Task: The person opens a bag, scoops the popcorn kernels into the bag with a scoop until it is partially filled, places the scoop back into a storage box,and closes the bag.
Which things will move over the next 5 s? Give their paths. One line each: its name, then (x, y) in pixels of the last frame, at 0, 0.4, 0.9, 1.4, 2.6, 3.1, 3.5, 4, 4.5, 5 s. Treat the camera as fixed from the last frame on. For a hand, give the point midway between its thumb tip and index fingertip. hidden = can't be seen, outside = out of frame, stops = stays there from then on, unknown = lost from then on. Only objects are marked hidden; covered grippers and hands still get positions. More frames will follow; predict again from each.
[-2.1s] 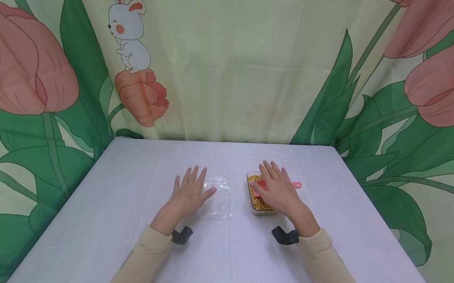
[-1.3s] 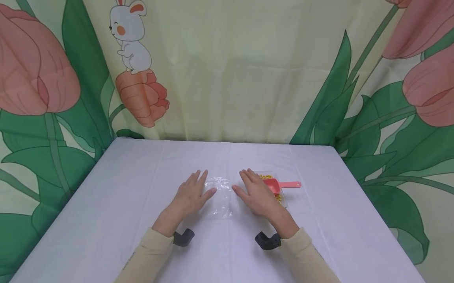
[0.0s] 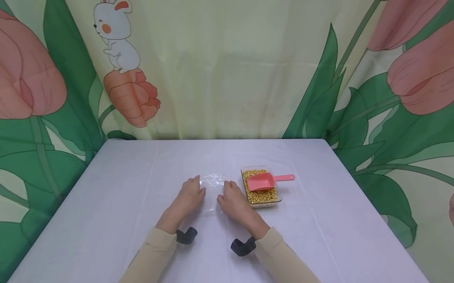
left hand: (202, 183) (202, 183) (202, 181) (203, 180) (201, 179) (201, 177) (207, 176) (208, 175) (207, 174) (211, 174)
right hand: (225, 189) (226, 187) (226, 186) (226, 185) (225, 185) (225, 183) (225, 182) (224, 180) (227, 171) (227, 172)

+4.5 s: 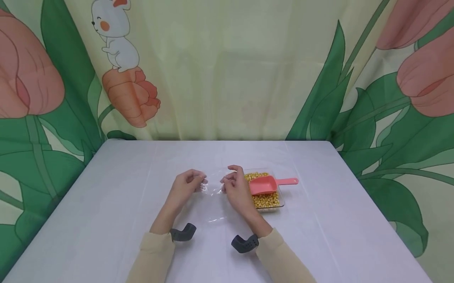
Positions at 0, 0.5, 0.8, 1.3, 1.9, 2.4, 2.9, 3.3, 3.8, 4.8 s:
clear plastic zip bag: (214, 197) (220, 199) (220, 199) (216, 193) (212, 187) (214, 186) (216, 184) (219, 184) (220, 184) (224, 183)
left hand: (207, 177) (211, 177) (214, 177) (206, 176) (214, 181) (217, 182) (222, 188) (224, 189) (223, 186) (227, 182)

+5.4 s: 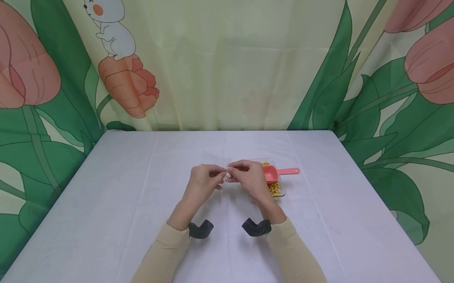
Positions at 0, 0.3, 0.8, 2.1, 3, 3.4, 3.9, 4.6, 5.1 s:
left hand: (229, 175) (225, 172) (227, 171) (219, 166) (238, 173) (234, 171) (233, 173) (239, 173) (238, 174)
right hand: (231, 167) (234, 166) (229, 168) (238, 164) (239, 164) stops

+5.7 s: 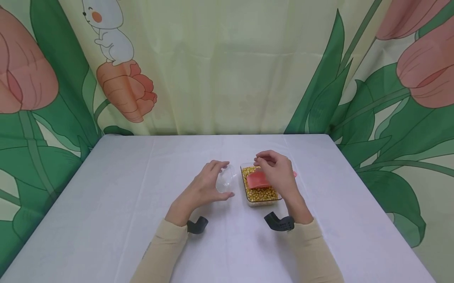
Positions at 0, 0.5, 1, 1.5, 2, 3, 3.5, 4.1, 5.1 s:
pink plastic scoop: (265, 179) (265, 179) (265, 179) (268, 176) (269, 177) (270, 174) (273, 171) (280, 170) (280, 173)
right hand: (259, 158) (281, 156) (299, 156) (291, 169) (291, 170) (291, 165) (292, 162) (299, 160) (296, 162)

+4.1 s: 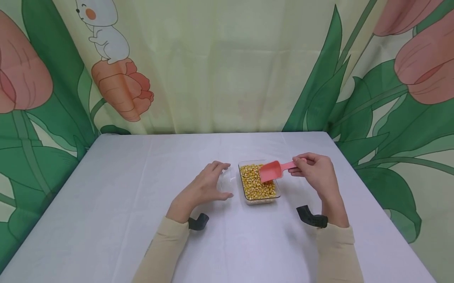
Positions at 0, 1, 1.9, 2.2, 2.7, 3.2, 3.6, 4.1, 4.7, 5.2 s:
pink plastic scoop: (277, 169) (278, 171) (269, 174) (269, 175) (268, 175) (269, 175) (270, 175) (271, 173) stops
right hand: (297, 158) (293, 160) (285, 163) (285, 163) (284, 165) (286, 164) (287, 164) (291, 162) stops

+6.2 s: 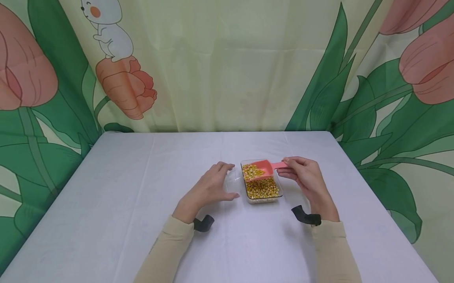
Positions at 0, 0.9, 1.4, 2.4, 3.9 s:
pink plastic scoop: (266, 168) (254, 171) (252, 171) (250, 168) (270, 163)
right hand: (287, 159) (274, 160) (272, 160) (272, 157) (294, 154)

